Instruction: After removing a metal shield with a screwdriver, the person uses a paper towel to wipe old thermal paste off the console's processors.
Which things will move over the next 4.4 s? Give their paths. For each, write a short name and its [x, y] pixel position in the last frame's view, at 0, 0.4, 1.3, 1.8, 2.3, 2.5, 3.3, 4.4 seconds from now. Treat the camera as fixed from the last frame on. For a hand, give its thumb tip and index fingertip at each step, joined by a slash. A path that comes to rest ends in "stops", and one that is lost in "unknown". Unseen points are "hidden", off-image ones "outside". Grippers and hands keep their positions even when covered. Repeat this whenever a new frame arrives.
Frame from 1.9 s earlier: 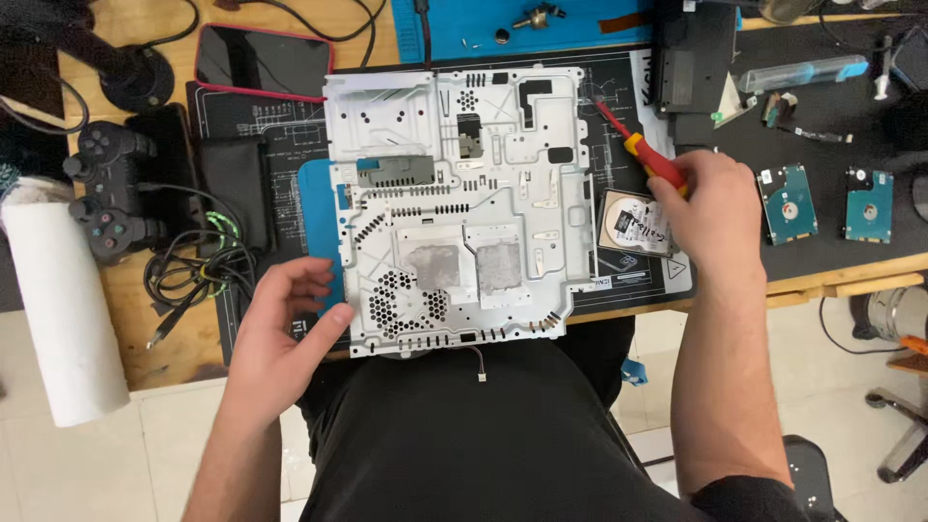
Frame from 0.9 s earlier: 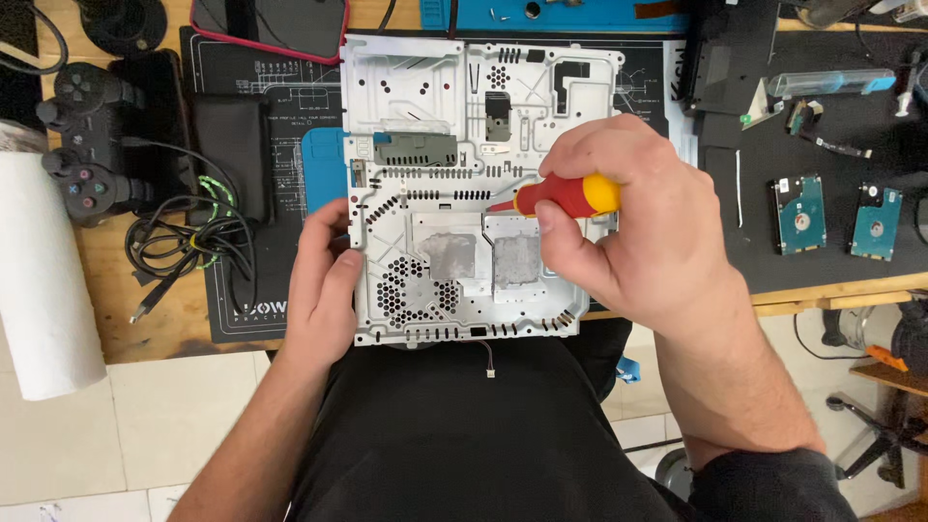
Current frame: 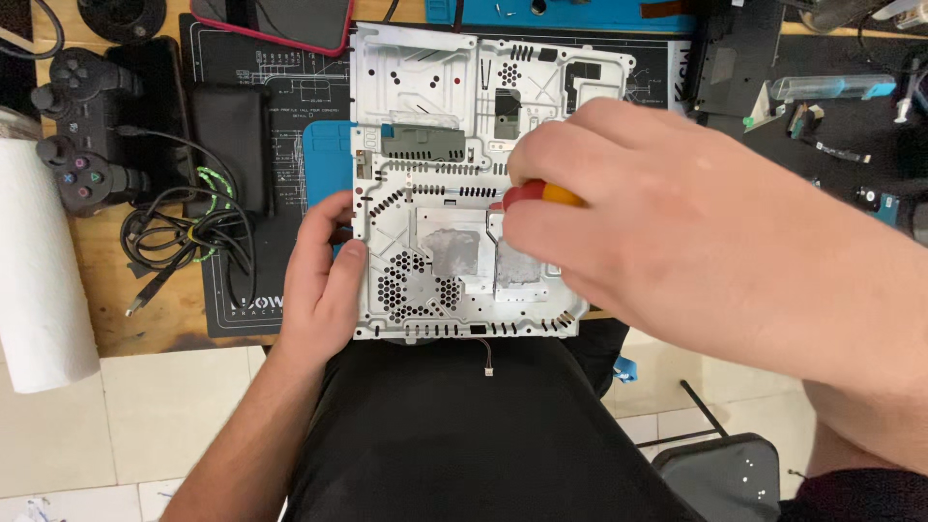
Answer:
red and yellow screwdriver: [534, 194] hidden hidden hidden hidden [511, 202] [564, 185] hidden
left hand: [352, 243]/[350, 196] [355, 243]/[352, 196] [353, 245]/[350, 199] [357, 246]/[352, 199] [366, 248]/[347, 197] [374, 250]/[348, 195] [475, 214]/[480, 183] [513, 207]/[511, 201]
right hand: [561, 226]/[550, 231] [544, 251]/[489, 244] [552, 234]/[503, 214] [559, 232]/[485, 198] [550, 201]/[478, 174] [509, 191]/[529, 178] [572, 198]/[540, 147] [490, 227]/[536, 194]

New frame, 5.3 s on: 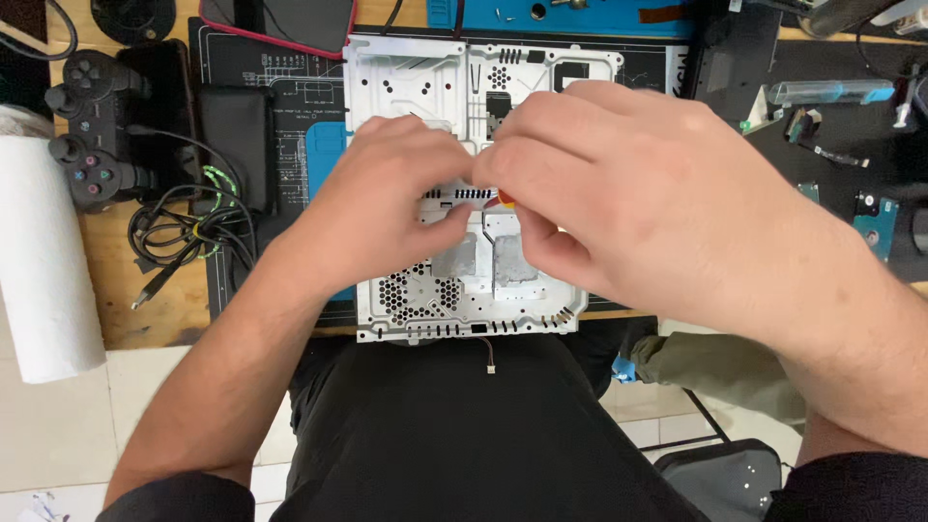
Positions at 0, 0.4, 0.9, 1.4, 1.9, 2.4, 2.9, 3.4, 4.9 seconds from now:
red and yellow screwdriver: [503, 199] [579, 156] [425, 191] [410, 192] [415, 189] hidden hidden hidden hidden
perforated silver metal shield: [478, 188] [479, 187] [458, 195] [450, 196] [451, 192] [462, 197] [445, 195] [419, 198] [437, 201]
left hand: [471, 211]/[474, 193] [473, 205]/[463, 203] [332, 195]/[329, 209] [374, 216]/[375, 225] [375, 216]/[380, 223] [376, 220]/[374, 226] [382, 206]/[382, 213] [371, 218]/[371, 184] [391, 204]/[355, 218]
right hand: [527, 182]/[503, 177] [590, 137]/[552, 123] [437, 176]/[407, 177] [422, 182]/[390, 175] [426, 179]/[401, 172] [391, 217]/[329, 232] [354, 216]/[390, 201] [392, 252]/[358, 205] [397, 164]/[364, 209]

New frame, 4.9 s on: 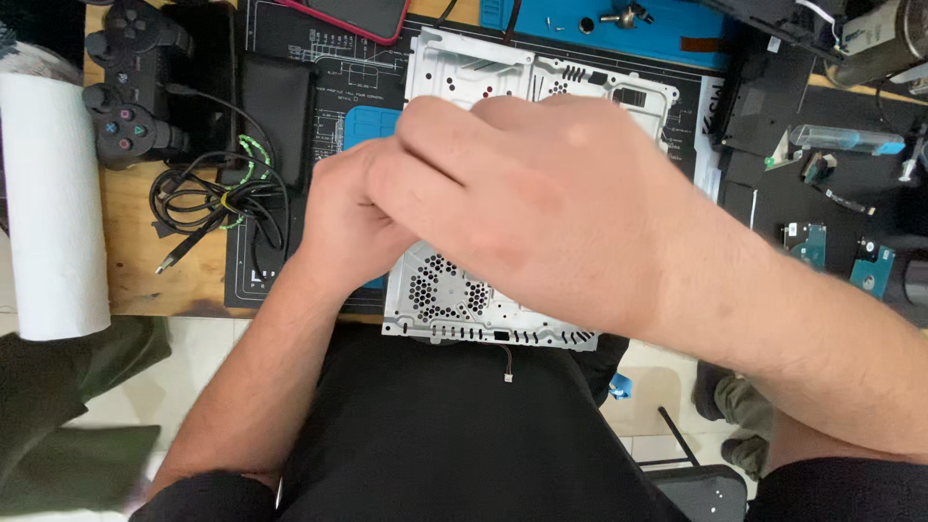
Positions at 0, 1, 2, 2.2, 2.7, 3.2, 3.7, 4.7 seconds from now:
red and yellow screwdriver: hidden [567, 138] [532, 310] [522, 309] [516, 312] [462, 316] hidden hidden
perforated silver metal shield: [519, 193] [518, 194] [509, 195] [508, 196] [511, 199] [520, 206] [519, 202] [501, 209]
left hand: [435, 192]/[399, 201] [424, 230]/[437, 233] [401, 250]/[370, 279] [400, 249]/[371, 278] [402, 246]/[373, 275] [409, 245]/[406, 226] [410, 239]/[405, 223] [456, 306]/[446, 312]
right hand: [479, 151]/[444, 192] [567, 200]/[555, 165] [512, 320]/[518, 295] [504, 319]/[513, 299] [504, 319]/[506, 304] [457, 373]/[480, 335] [434, 388]/[520, 338] [475, 333]/[441, 355]

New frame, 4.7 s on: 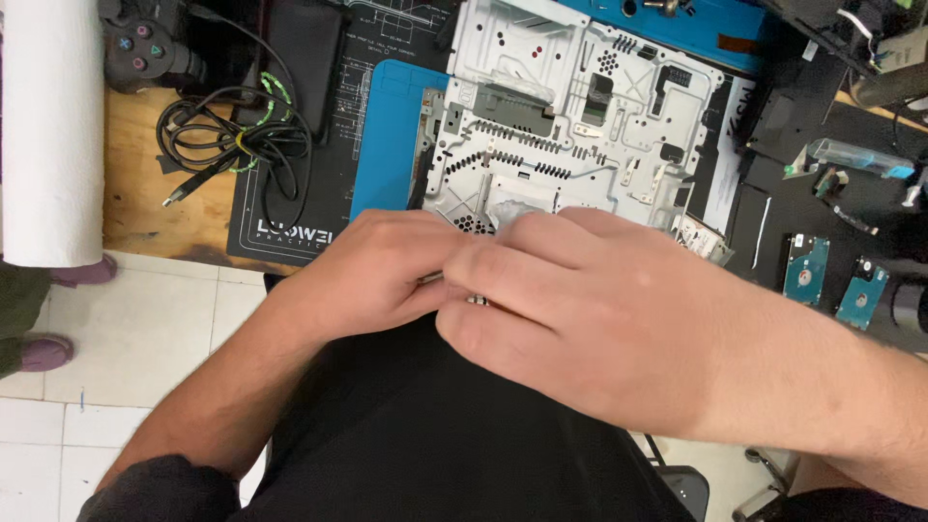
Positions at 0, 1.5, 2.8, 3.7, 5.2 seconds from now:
red and yellow screwdriver: hidden hidden [494, 266] [549, 304] hidden
perforated silver metal shield: [554, 167] [574, 174] [575, 173] [590, 177] [575, 180]
left hand: [481, 272]/[467, 279] [478, 234]/[439, 259] [435, 262]/[439, 252] [355, 176]/[351, 177] [430, 217]/[388, 233]
right hand: [512, 293]/[475, 312] [504, 248]/[483, 269] [504, 263]/[490, 285] [584, 299]/[581, 313] [518, 357]/[508, 372]

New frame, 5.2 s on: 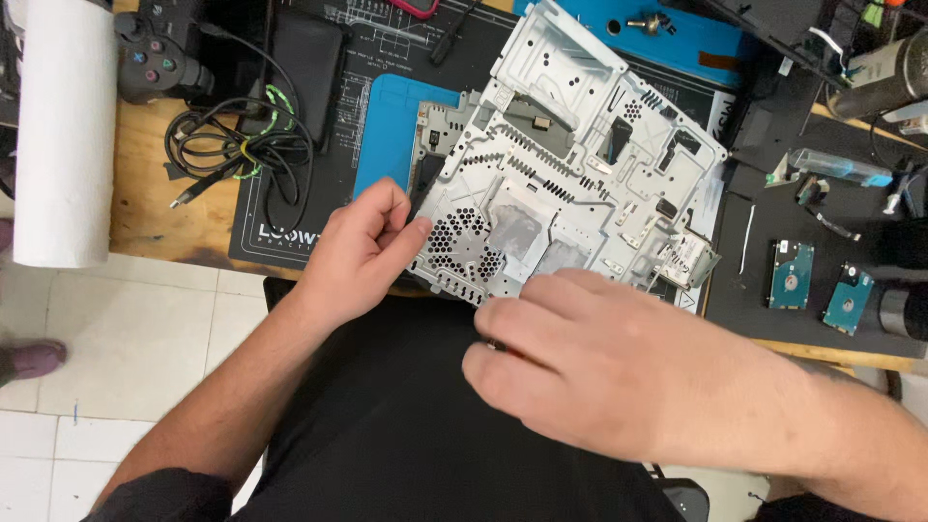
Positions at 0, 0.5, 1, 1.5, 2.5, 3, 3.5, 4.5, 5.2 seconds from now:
red and yellow screwdriver: hidden [519, 345] [515, 319] [516, 328] [542, 316] [531, 310] [628, 274] [697, 349] [620, 339]
left hand: [426, 222]/[385, 237] [426, 223]/[388, 235] [429, 226]/[393, 232] [429, 227]/[396, 228] [503, 301]/[490, 307] [499, 296]/[501, 305] [492, 295]/[509, 261] [406, 217]/[393, 213] [428, 226]/[412, 213]
right hand: [508, 348]/[498, 361] [542, 348]/[503, 355] [524, 337]/[521, 328] [540, 360]/[508, 341] [558, 325]/[518, 306] [551, 359]/[515, 323] [623, 282]/[606, 270] [693, 278]/[681, 265] [625, 270]/[608, 266]

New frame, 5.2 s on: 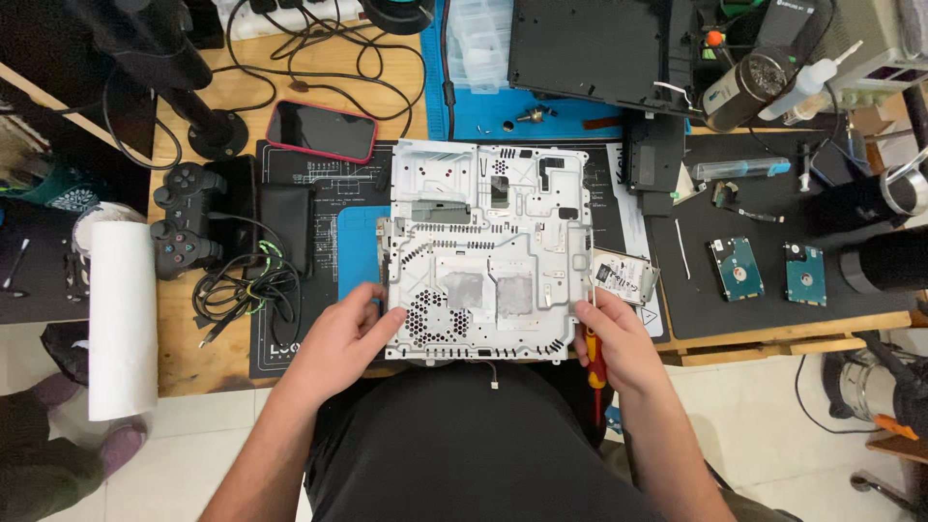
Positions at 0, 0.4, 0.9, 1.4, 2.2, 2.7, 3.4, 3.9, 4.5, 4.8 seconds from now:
red and yellow screwdriver: [594, 365] [606, 364] [678, 322] [700, 274] [642, 170] [740, 341] [724, 361] [717, 305] [523, 239] [536, 249]
perforated silver metal shield: [489, 251] [493, 245] [626, 147] [694, 101] [600, 43] [751, 171] [723, 219] [713, 209] stops
black cooling fan with shroud: hidden hidden [455, 311] [431, 285] [436, 293] [439, 298] [436, 287] [453, 274] [464, 249] [460, 245]
left hand: [398, 312]/[388, 305] [379, 297]/[396, 295] [404, 301]/[387, 319] [354, 277]/[337, 309] [359, 280]/[361, 317] [365, 280]/[341, 311] [365, 275]/[340, 309] [389, 255]/[361, 285] [402, 225]/[397, 252] [393, 227]/[387, 250]
right hand: [578, 303]/[565, 305] [595, 298]/[592, 299] [704, 251]/[688, 244] [738, 206]/[739, 219] [659, 103]/[665, 113] [787, 280]/[784, 296] [755, 302]/[730, 321] [674, 281]/[672, 275] [485, 241]/[479, 242] [493, 240]/[482, 243]

